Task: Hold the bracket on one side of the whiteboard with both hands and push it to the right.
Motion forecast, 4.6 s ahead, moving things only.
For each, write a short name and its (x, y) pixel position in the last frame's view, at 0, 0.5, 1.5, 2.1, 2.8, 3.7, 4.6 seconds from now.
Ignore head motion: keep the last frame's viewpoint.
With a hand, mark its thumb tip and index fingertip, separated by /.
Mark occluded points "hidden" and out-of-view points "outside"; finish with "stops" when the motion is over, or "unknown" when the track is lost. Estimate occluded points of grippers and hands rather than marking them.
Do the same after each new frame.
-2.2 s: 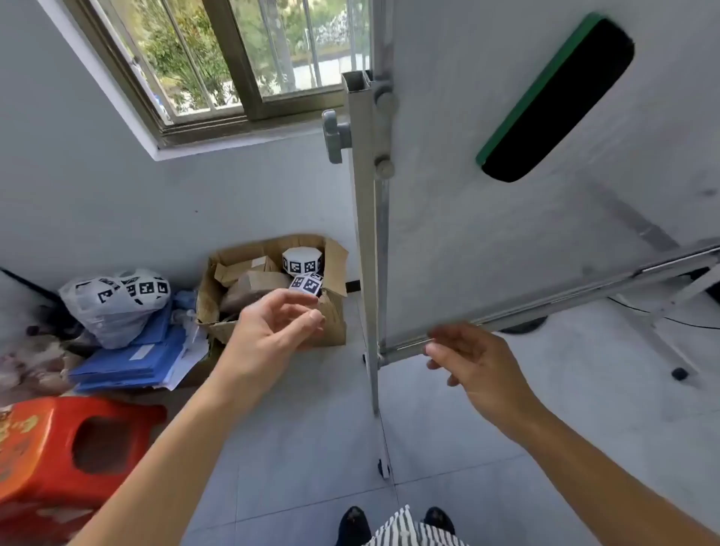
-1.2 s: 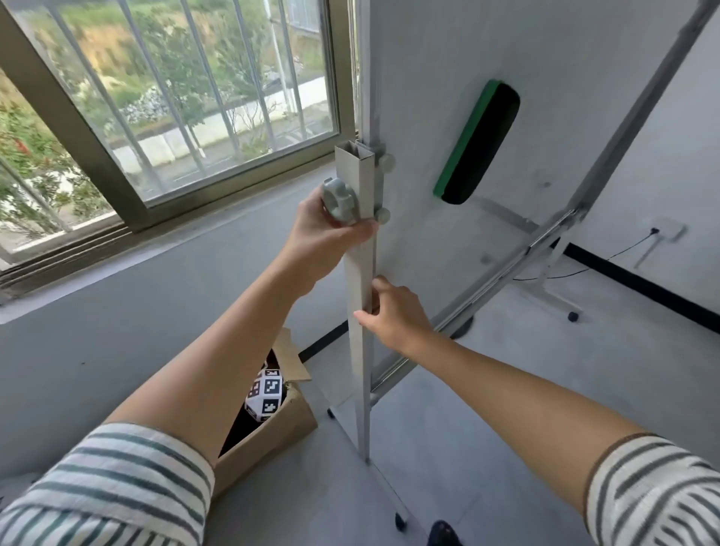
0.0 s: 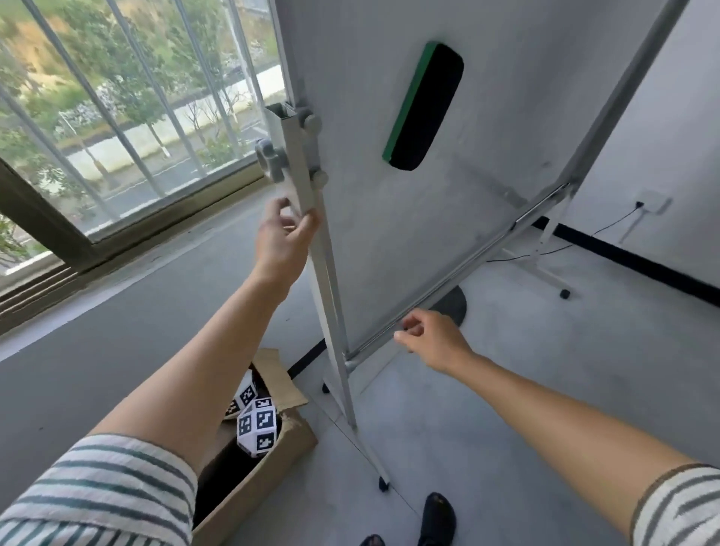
whiteboard on wheeled stand: (461, 135) (390, 156) (390, 156) (390, 156) (390, 156) (525, 49) (672, 84)
left hand: (317, 214)/(303, 203) (441, 375)/(451, 371) (664, 222)/(672, 220) outside (707, 0)/outside outside outside
right hand: (395, 334)/(401, 331) (585, 413)/(590, 409) outside outside (683, 60)/(668, 52) (687, 75)/(680, 74) outside

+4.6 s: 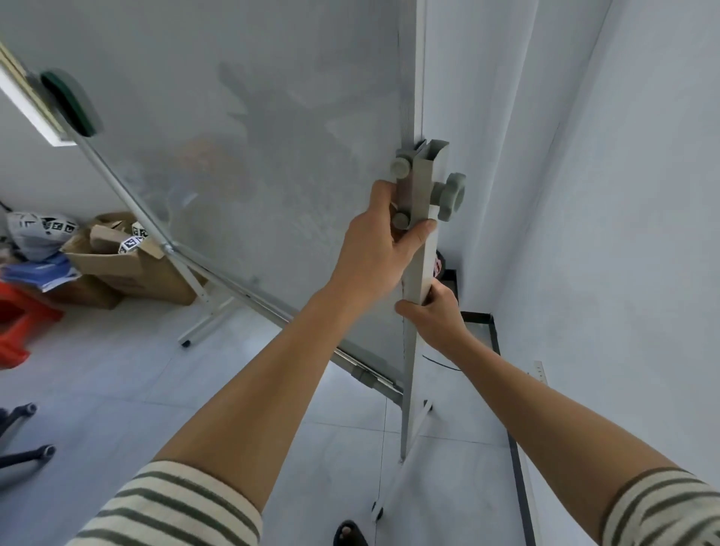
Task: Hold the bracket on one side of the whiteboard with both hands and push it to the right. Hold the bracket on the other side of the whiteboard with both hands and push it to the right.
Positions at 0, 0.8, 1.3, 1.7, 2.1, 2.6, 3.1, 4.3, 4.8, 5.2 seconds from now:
whiteboard on wheeled stand: (253, 158) (108, 483) hidden hidden hidden (481, 285) stops
right hand: (396, 308)/(405, 297) outside unknown

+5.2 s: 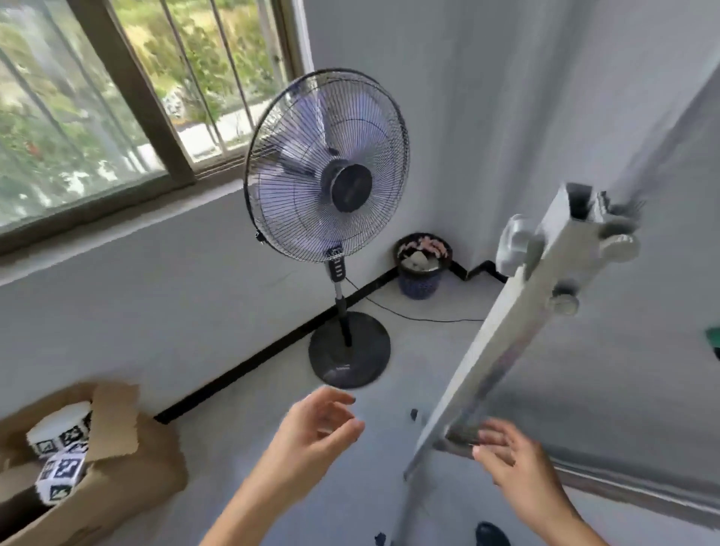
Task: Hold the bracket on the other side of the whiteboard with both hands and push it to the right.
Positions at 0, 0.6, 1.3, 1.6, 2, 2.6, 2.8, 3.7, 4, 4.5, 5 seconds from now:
whiteboard on wheeled stand: (630, 338) outside outside outside hidden hidden hidden hidden hidden hidden hidden
left hand: (364, 425)/(358, 408) (550, 339)/(556, 307) (647, 376)/(680, 364) outside outside unknown
right hand: (472, 457)/(474, 433) (452, 411)/(522, 390) (531, 381)/(569, 396) (624, 423)/(651, 443) outside outside outside unknown

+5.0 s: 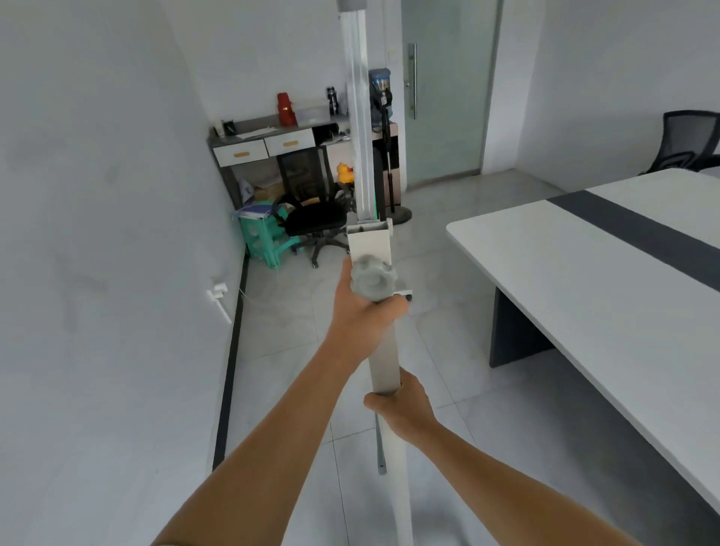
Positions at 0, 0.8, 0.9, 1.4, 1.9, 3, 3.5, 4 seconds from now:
whiteboard on wheeled stand: (367, 214) (367, 125) (370, 118) (385, 100) (399, 87) (438, 68) (451, 63) (444, 67)
left hand: (401, 306)/(384, 290) (374, 164)/(370, 155) (376, 153)/(372, 143) (383, 127)/(381, 119) (394, 109)/(392, 105) (428, 88)/(431, 86) (443, 81)/(442, 77) (435, 81)/(433, 76)
right hand: (369, 405)/(381, 393) (359, 227)/(365, 217) (360, 214)/(366, 205) (371, 179)/(374, 173) (383, 153)/(387, 148) (416, 121)/(418, 117) (432, 111)/(435, 108) (426, 111)/(429, 108)

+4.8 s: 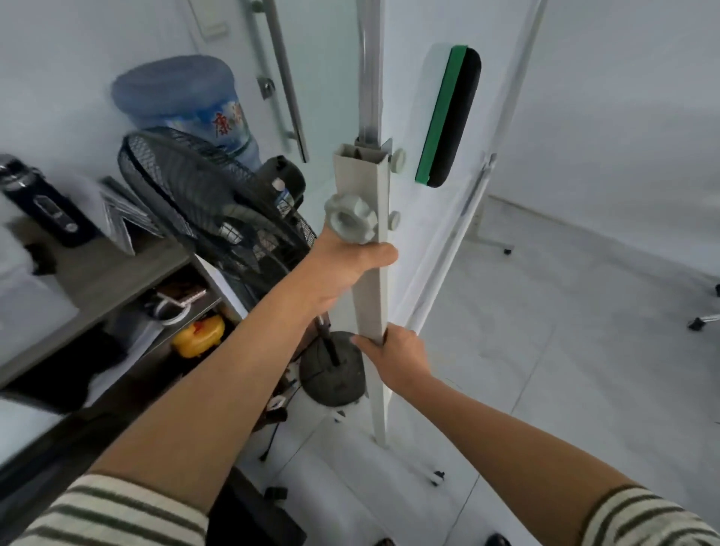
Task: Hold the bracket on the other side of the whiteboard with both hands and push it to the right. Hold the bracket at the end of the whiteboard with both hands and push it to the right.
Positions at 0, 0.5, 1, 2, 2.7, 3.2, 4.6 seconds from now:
whiteboard on wheeled stand: (428, 146) (366, 154) (347, 162) (347, 162) (347, 162) (347, 162) outside
left hand: (397, 255)/(398, 229) (288, 303)/(284, 283) (327, 416)/(322, 398) (596, 279)/(587, 281) (596, 154)/(597, 151) (551, 95)/(550, 93) outside
right hand: (352, 334)/(378, 348) (293, 379)/(313, 386) (467, 440)/(461, 433) outside (714, 170)/(710, 168) (623, 101)/(621, 99) (539, 77)/(523, 77)

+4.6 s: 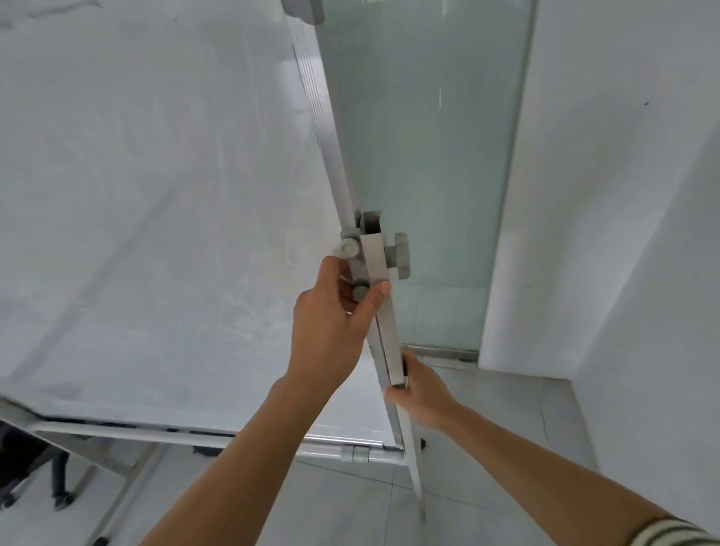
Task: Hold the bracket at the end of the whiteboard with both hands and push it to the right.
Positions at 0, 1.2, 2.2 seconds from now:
whiteboard on wheeled stand: (180, 236) outside (141, 331)
left hand: (386, 278)/(363, 272) outside (517, 523)/(464, 416)
right hand: (384, 392)/(386, 366) outside outside/(451, 504)

